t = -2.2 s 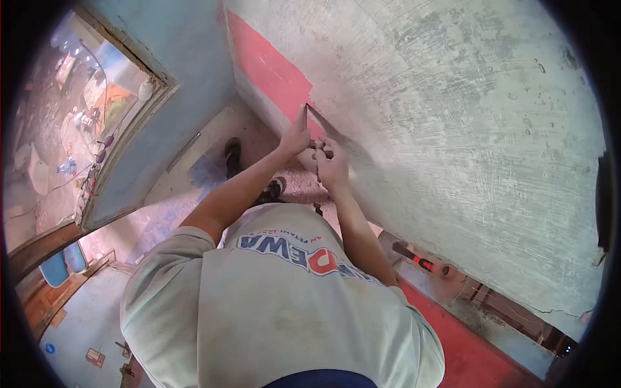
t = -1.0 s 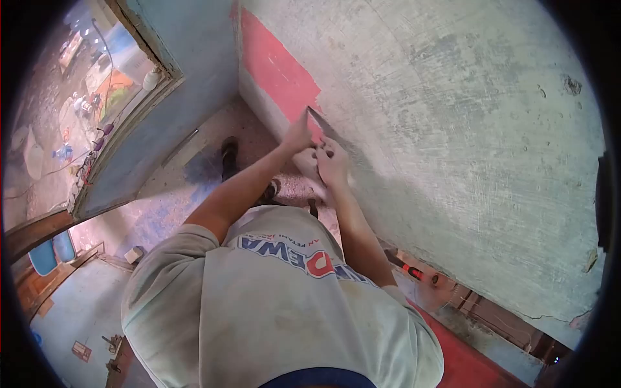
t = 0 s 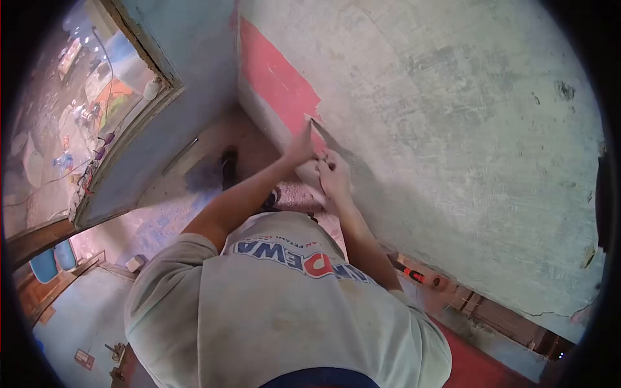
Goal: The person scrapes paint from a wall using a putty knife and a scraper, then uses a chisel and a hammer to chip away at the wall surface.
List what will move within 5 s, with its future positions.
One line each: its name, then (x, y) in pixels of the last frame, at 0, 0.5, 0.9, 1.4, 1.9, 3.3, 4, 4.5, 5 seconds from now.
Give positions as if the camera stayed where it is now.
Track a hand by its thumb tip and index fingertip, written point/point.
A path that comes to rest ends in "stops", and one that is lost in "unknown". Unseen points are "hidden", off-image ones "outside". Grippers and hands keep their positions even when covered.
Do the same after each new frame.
metal paint scraper: (315, 146) (332, 162) (329, 159) (326, 156) (319, 147) (311, 138) (322, 150) (308, 137) (302, 135)
left hand: (307, 139)/(306, 117) (327, 156)/(322, 129) (323, 155)/(320, 126) (318, 151)/(318, 122) (312, 142)/(310, 117) (308, 134)/(302, 108) (314, 141)/(313, 114) (306, 131)/(304, 109) (301, 129)/(299, 107)
right hand: (320, 159)/(323, 149) (337, 177)/(339, 164) (337, 178)/(339, 165) (329, 169)/(332, 156) (325, 162)/(328, 151) (320, 156)/(323, 144) (328, 167)/(330, 156) (315, 150)/(318, 141) (311, 146)/(313, 138)

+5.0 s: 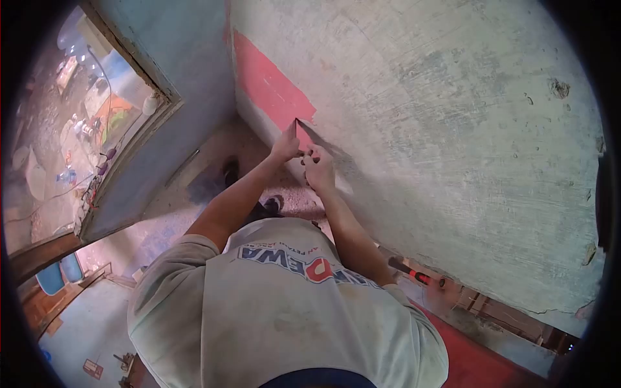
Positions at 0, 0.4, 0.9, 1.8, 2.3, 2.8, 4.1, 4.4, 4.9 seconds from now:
metal paint scraper: (301, 145) (309, 146) (309, 148) (318, 161) (325, 165) (318, 156) (324, 167) (329, 173) (321, 163)
left hand: (299, 139)/(296, 117) (305, 140)/(299, 115) (303, 145)/(299, 118) (311, 156)/(312, 126) (317, 156)/(316, 126) (312, 149)/(310, 121) (320, 162)/(317, 134) (324, 165)/(320, 137) (317, 159)/(314, 133)
right hand: (309, 156)/(311, 147) (317, 163)/(316, 154) (317, 162)/(314, 156) (324, 179)/(321, 173) (329, 186)/(324, 180) (323, 173)/(320, 167) (331, 184)/(330, 172) (334, 188)/(333, 177) (329, 179)/(329, 168)

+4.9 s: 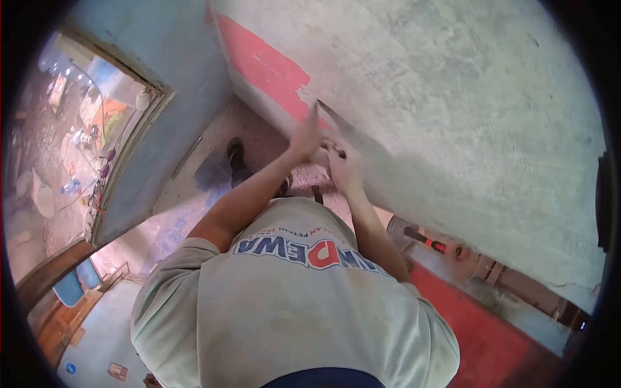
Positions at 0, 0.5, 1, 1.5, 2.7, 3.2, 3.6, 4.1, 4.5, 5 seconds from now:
metal paint scraper: (322, 132) (315, 128) (327, 139) (333, 143) (319, 128) (308, 116) (304, 116) (334, 144) (333, 145) (315, 133)
left hand: (317, 129)/(312, 103) (313, 121)/(311, 101) (323, 134)/(318, 109) (325, 134)/(320, 105) (309, 121)/(304, 92) (302, 112)/(294, 85) (300, 111)/(292, 88) (328, 137)/(320, 110) (326, 140)/(319, 112) (314, 130)/(306, 106)
right hand: (331, 147)/(330, 136) (327, 141)/(325, 133) (336, 156)/(335, 146) (339, 161)/(336, 153) (325, 141)/(325, 132) (316, 130)/(316, 123) (312, 126)/(311, 120) (345, 158)/(347, 145) (343, 161)/(341, 148) (324, 144)/(323, 134)

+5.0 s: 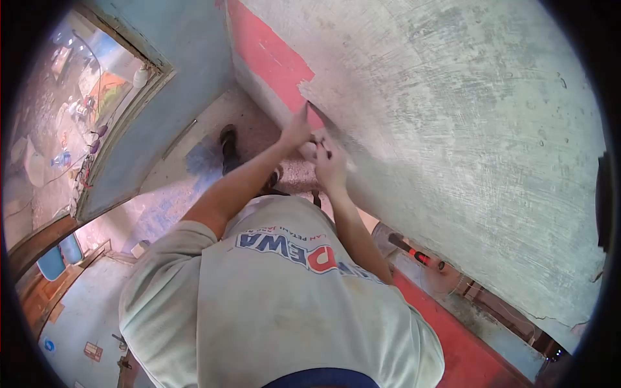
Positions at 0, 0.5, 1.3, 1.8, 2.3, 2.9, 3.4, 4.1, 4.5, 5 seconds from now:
metal paint scraper: (311, 131) (313, 132) (317, 133) (325, 145) (343, 161) (335, 145) (337, 149) (337, 150) (337, 152) (347, 163)
left hand: (311, 127)/(306, 102) (312, 128)/(308, 102) (316, 127)/(312, 101) (327, 139)/(323, 112) (331, 149)/(333, 120) (329, 140)/(321, 113) (334, 143)/(325, 115) (331, 148)/(325, 120) (331, 146)/(325, 118) (335, 154)/(331, 125)
right hand: (319, 145)/(320, 134) (324, 149)/(328, 139) (326, 152)/(329, 138) (330, 163)/(335, 148) (347, 183)/(350, 167) (344, 165)/(347, 151) (343, 171)/(347, 157) (345, 174)/(350, 161) (346, 174)/(350, 161) (351, 185)/(355, 170)

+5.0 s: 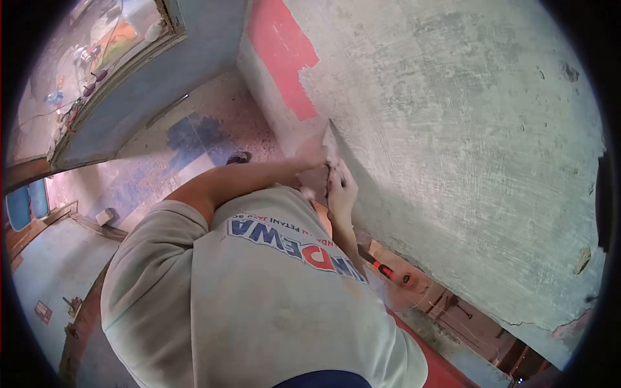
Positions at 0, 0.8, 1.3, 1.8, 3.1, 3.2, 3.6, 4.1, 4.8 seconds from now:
metal paint scraper: (331, 151) (325, 148) (316, 140) (304, 131) (304, 129) (311, 136) (305, 132) (306, 131) (312, 135)
left hand: (320, 143)/(322, 115) (318, 143)/(315, 119) (308, 134)/(311, 115) (306, 130)/(305, 108) stops
right hand: (333, 171)/(338, 158) (322, 161)/(327, 150) (312, 154)/(307, 157) (305, 143)/(302, 148) (305, 141)/(302, 146) (309, 147)/(305, 153) (305, 145)/(300, 148) (305, 142)/(302, 146) (311, 147)/(308, 155)

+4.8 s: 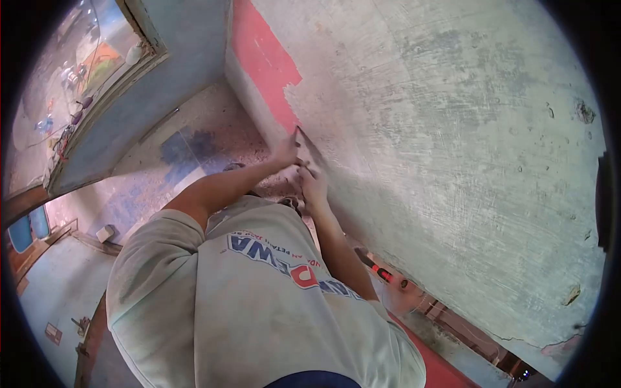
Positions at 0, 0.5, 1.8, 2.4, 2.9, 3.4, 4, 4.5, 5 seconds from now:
metal paint scraper: (301, 153) (298, 150) (300, 154) (290, 144) (292, 147) (299, 154) (298, 153) (296, 146) (289, 142)
left hand: (294, 149)/(295, 125) (299, 152)/(292, 122) (299, 153)/(295, 124) (289, 139)/(289, 118) (289, 142)/(290, 120) (296, 149)/(298, 127) (298, 138)/(298, 123) (296, 140)/(295, 120) (290, 136)/(294, 120)
right hand: (300, 168)/(298, 176) (296, 163)/(291, 168) (301, 169)/(297, 178) (290, 159)/(286, 164) (292, 164)/(289, 170) (297, 172)/(294, 178) (295, 170)/(292, 178) (296, 160)/(292, 167) (290, 157)/(284, 164)

